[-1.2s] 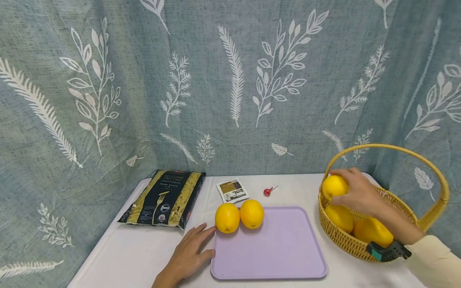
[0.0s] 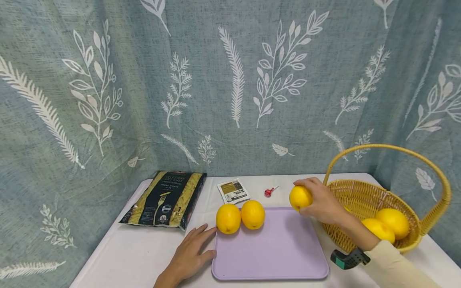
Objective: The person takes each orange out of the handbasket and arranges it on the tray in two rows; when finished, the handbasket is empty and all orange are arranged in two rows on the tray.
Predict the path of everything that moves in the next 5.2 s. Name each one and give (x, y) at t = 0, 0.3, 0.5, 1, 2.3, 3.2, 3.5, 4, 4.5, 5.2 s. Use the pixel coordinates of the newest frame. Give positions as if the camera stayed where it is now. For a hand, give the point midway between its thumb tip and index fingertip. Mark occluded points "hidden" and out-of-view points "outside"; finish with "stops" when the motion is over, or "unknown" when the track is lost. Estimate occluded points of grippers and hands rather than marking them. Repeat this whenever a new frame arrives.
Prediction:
orange: (301, 198) (293, 203) (290, 206) (282, 210) (276, 213) stops
right hand: (286, 195) (278, 201) (275, 204) (268, 208) (264, 207) (273, 199) (278, 197) (291, 195) (305, 194) (321, 203)

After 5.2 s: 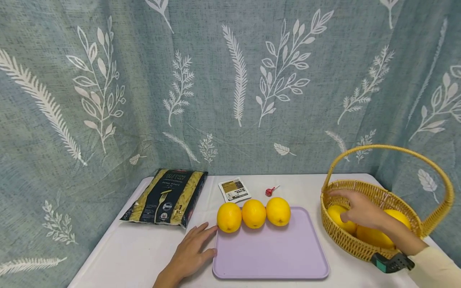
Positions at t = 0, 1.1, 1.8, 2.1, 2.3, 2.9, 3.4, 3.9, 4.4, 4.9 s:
orange: (339, 218) (337, 218) (337, 218) (338, 213) (338, 210) (335, 200) (325, 199) (317, 200) (310, 203) (303, 208)
right hand: (322, 204) (326, 214) (325, 215) (324, 212) (322, 207) (319, 197) (310, 196) (302, 197) (295, 201) (289, 204)

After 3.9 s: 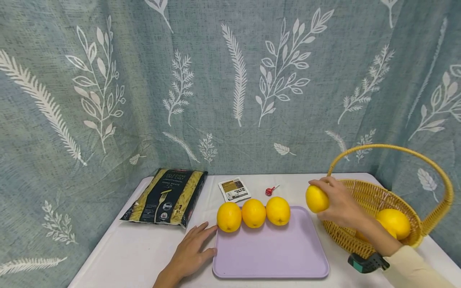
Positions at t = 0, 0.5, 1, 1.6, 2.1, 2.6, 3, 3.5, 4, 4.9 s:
orange: (317, 198) (309, 202) (303, 206) (300, 209) (299, 213) (298, 212) (299, 212) (301, 212) stops
right hand: (302, 196) (295, 200) (289, 203) (286, 207) (286, 211) (285, 208) (285, 208) (287, 204) (295, 197) (314, 192)

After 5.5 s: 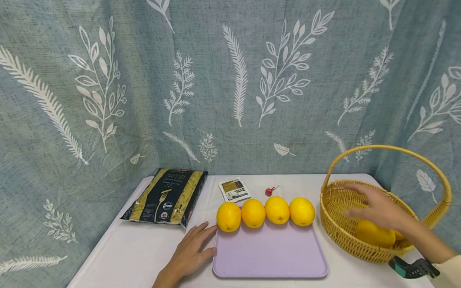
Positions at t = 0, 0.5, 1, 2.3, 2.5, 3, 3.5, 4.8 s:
orange: (375, 234) (375, 234) (375, 234) (373, 233) (372, 230) (370, 221) (357, 212) (312, 211)
right hand: (329, 196) (339, 209) (343, 217) (344, 224) (344, 220) (341, 209) (332, 199) (293, 197)

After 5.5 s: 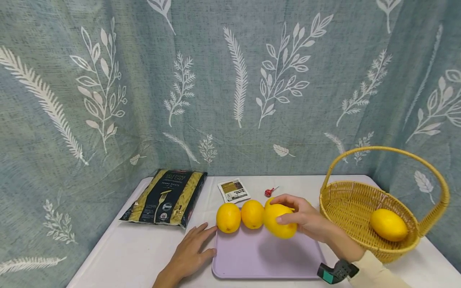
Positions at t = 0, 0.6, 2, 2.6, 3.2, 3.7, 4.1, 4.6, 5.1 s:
orange: (280, 221) (266, 230) (242, 248) (236, 249) stops
right hand: (262, 208) (249, 217) (229, 237) (224, 240) (226, 235) (235, 226) (247, 217) (269, 207) (293, 198)

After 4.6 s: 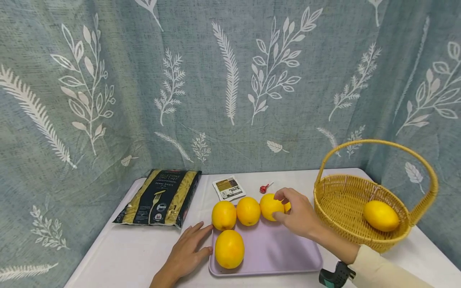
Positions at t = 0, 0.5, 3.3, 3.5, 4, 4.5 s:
orange: (381, 216) (381, 216) (375, 216) (373, 215) (369, 209) (353, 199)
right hand: (263, 204) (287, 194) (352, 208) (350, 207) (347, 201) (329, 194)

